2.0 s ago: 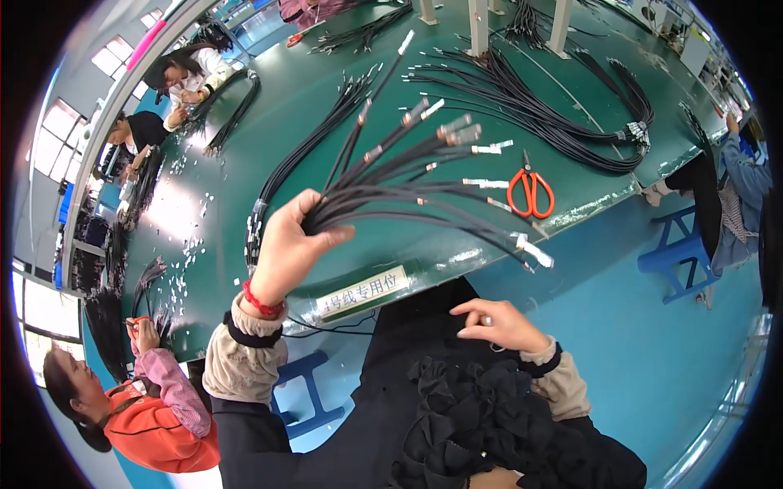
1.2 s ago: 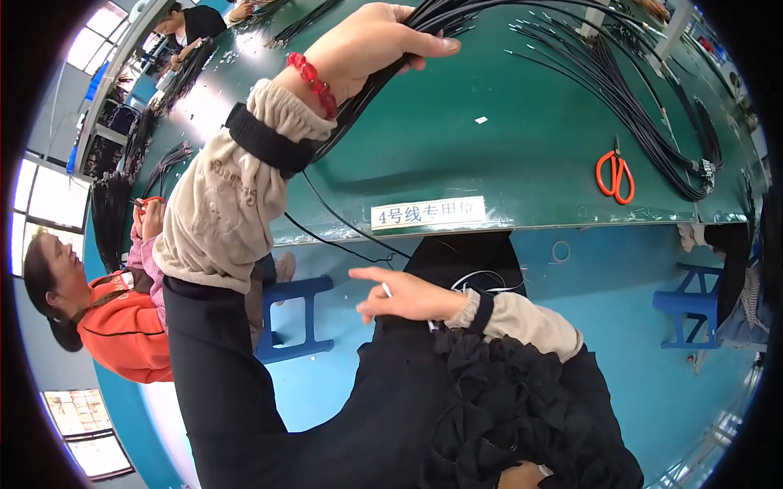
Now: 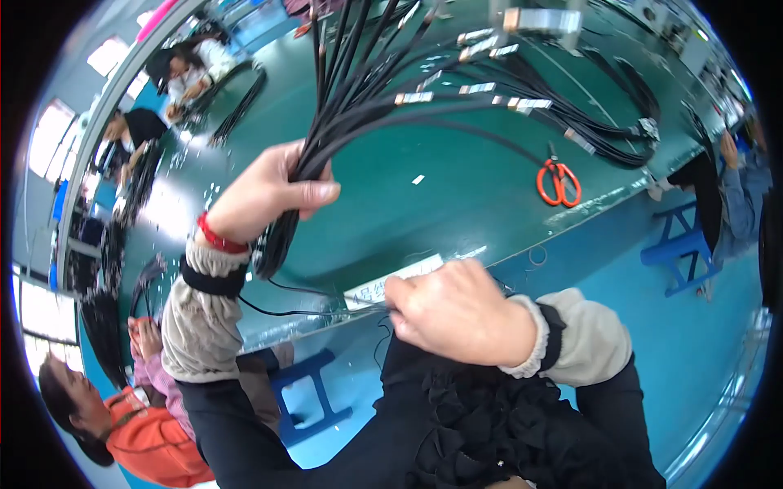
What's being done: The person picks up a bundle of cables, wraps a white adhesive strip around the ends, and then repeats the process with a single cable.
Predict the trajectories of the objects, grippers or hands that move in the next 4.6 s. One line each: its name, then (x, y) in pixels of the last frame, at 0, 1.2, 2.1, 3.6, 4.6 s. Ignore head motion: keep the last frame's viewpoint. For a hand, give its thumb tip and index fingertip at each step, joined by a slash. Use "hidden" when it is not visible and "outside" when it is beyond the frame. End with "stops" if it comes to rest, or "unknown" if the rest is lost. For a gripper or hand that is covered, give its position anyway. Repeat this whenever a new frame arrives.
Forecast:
black cable bundle with taped ends: (281, 232) (236, 314) (274, 246) (277, 227) (240, 52)
white adhesive strip: hidden (463, 344) (401, 252) (476, 290) (385, 190)
left hand: (338, 192)/(321, 187) (242, 199)/(250, 189) (351, 207)/(356, 204) (313, 164)/(356, 156) (329, 123)/(304, 102)
right hand: (404, 318)/(408, 308) (438, 391)/(405, 365) (426, 241)/(405, 186) (441, 181)/(409, 80) (395, 130)/(381, 113)

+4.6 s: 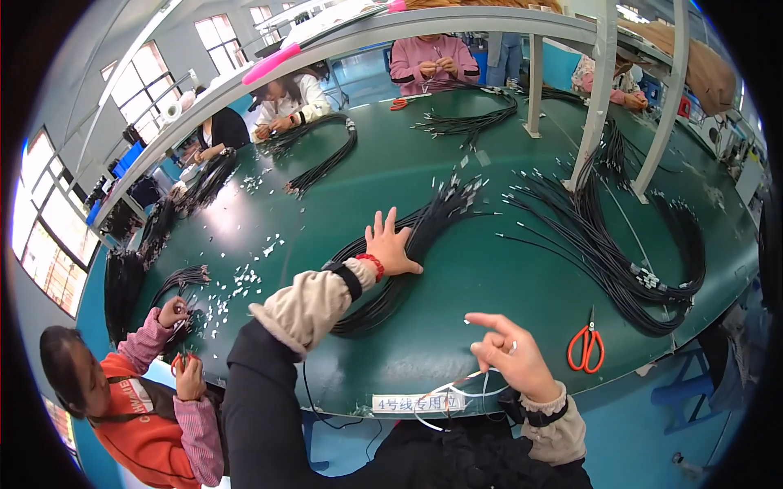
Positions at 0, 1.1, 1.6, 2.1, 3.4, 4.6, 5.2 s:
black cable bundle with taped ends: (385, 287) (306, 277) (287, 266) stops
black cable bundle: hidden hidden hidden (654, 261) (404, 319) (366, 302) (385, 327)
white adhesive strip: (453, 391) (469, 385) (643, 364) (644, 376) (533, 401) (524, 386) (638, 446)
left hand: (418, 264)/(401, 232) (274, 218)/(269, 221) (394, 201)/(392, 186) (659, 267)/(660, 245) (369, 284)/(373, 282) (526, 369)/(543, 335) (525, 397)/(541, 372)
right hand: (476, 350)/(471, 320) (520, 356)/(515, 339) (702, 364)/(695, 353) (672, 382)/(664, 375) (562, 353)/(542, 337) (462, 369)/(450, 357) (697, 440)/(696, 430)

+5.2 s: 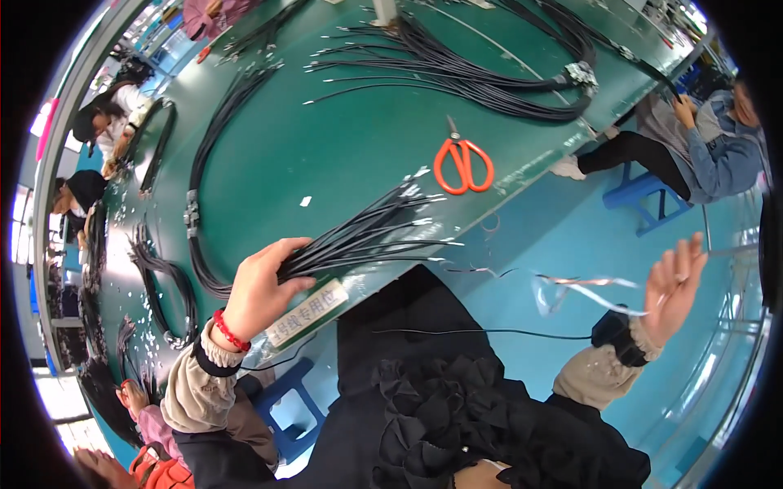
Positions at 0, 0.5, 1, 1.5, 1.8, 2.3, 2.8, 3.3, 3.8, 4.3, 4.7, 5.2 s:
white adhesive strip: (581, 287) (597, 282) (553, 330) (477, 322) (538, 297) (597, 359) (614, 351) (631, 367) (552, 350) (512, 365) (535, 352) (556, 361)
left hand: (309, 286)/(306, 242) (519, 357)/(533, 325) (537, 335)/(541, 333) (441, 323)/(466, 333) (406, 301)/(440, 301) (557, 376)/(571, 356) (556, 373)/(574, 359) (541, 354)/(543, 352) (539, 355)/(540, 358) (539, 355)/(543, 356) (549, 362)/(553, 334) (552, 357)/(562, 344)
right hand: (693, 257)/(682, 237) (659, 252)/(640, 235) (615, 296)/(588, 279) (495, 347)/(488, 326) (589, 326)/(582, 319) (624, 356)/(609, 346) (639, 351)/(637, 341) (668, 402)/(668, 416) (619, 328)/(626, 305) (546, 350)/(543, 339) (551, 338)/(553, 333) (553, 344)/(557, 340)

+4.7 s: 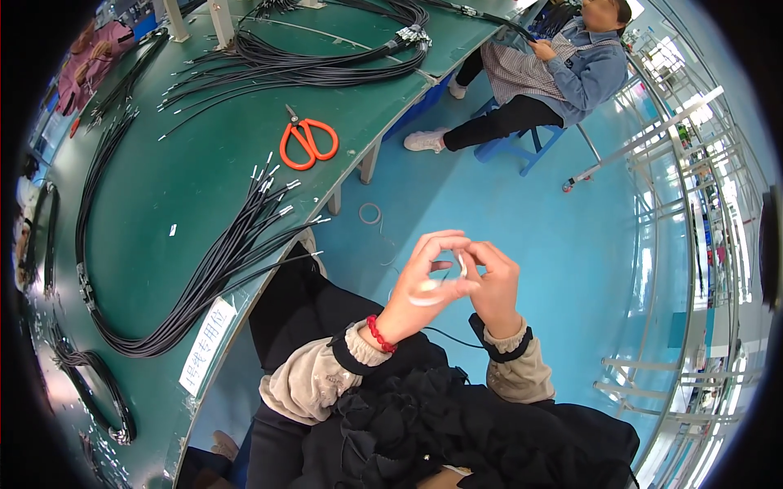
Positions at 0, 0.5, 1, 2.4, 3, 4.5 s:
white adhesive strip: (450, 275) (480, 271) (482, 240) (558, 226) (565, 254) (446, 231)
left hand: (471, 274)/(461, 244) (471, 264)/(474, 244) (475, 264)/(476, 245) (540, 265)/(543, 247) (536, 252)/(541, 234) (417, 257)/(422, 266)
right hand: (462, 254)/(462, 248) (467, 258)/(470, 252) (487, 238)/(485, 236) (556, 200)/(565, 183) (543, 249)/(532, 238) (539, 218)/(537, 200)

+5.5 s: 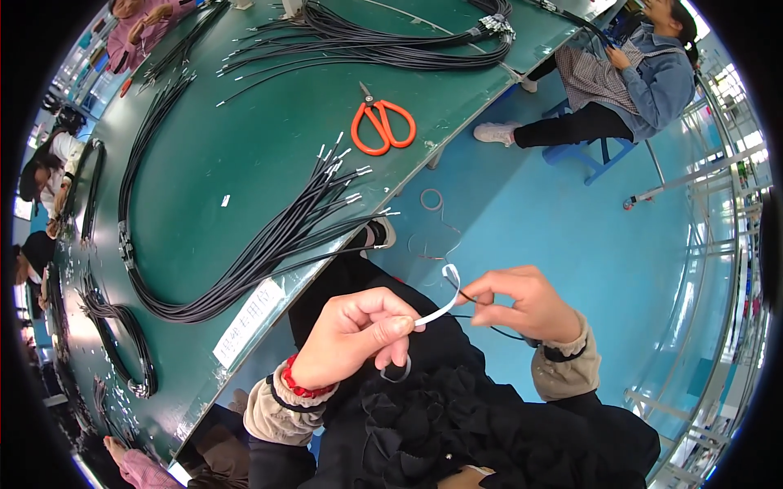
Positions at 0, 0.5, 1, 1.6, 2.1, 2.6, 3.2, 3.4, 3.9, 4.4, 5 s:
white adhesive strip: (440, 311) (441, 310) (496, 220) (486, 267) (475, 289) (449, 245) (369, 245) (324, 274) (247, 310) (229, 287) (241, 277)
single black cable: hidden hidden hidden hidden hidden (302, 255) (244, 293) (205, 324) (186, 334) (185, 325) (183, 322)
left hand: (402, 321)/(412, 318) (436, 260)/(438, 205) (476, 250)/(479, 213) (467, 263)/(472, 255) (470, 261)/(465, 291) (407, 268)/(404, 257) (303, 286)/(294, 274) (271, 320)/(257, 312) (242, 342)/(227, 333) (236, 330)/(232, 327) (236, 331)/(233, 326)
right hand: (474, 312)/(464, 299) (481, 362)/(467, 360) (528, 258)/(515, 267) (500, 273)/(494, 276) (487, 299)/(485, 291) (462, 253)/(454, 248) (384, 267)/(382, 264) (301, 308)/(303, 294) (225, 352)/(222, 338) (211, 340)/(219, 325) (222, 339)/(218, 323)

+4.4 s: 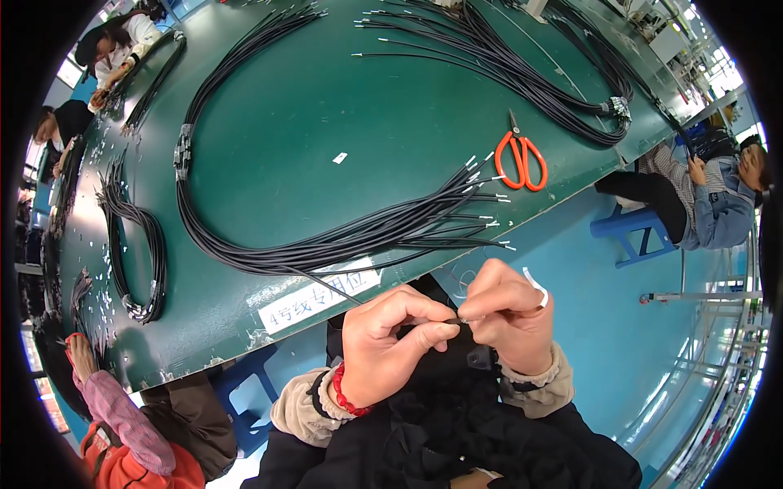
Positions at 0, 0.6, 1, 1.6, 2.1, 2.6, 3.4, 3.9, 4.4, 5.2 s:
white adhesive strip: (537, 289) (531, 279) (535, 281) (534, 280) (498, 297) (502, 299) (484, 298) (485, 310) (482, 312) (492, 302)
single black cable: (343, 295) (340, 289) (345, 290) (349, 288) (350, 289) (359, 288) (365, 285) (361, 289) (354, 285) (334, 288)
left hand: (450, 325)/(443, 320) (446, 325)/(449, 319) (455, 324)/(458, 315) (460, 319)/(460, 306) (466, 322)/(463, 295) (473, 323)/(473, 293) (479, 321)/(470, 288) (479, 330)/(461, 300) (473, 330)/(452, 300) (450, 318)/(458, 281)
right hand: (464, 339)/(470, 321) (447, 336)/(454, 316) (450, 327)/(466, 315) (475, 345)/(472, 290) (452, 373)/(455, 311) (449, 378)/(460, 311) (471, 348)/(484, 305) (482, 324)/(480, 287) (482, 325)/(490, 303) (486, 319)/(497, 302)

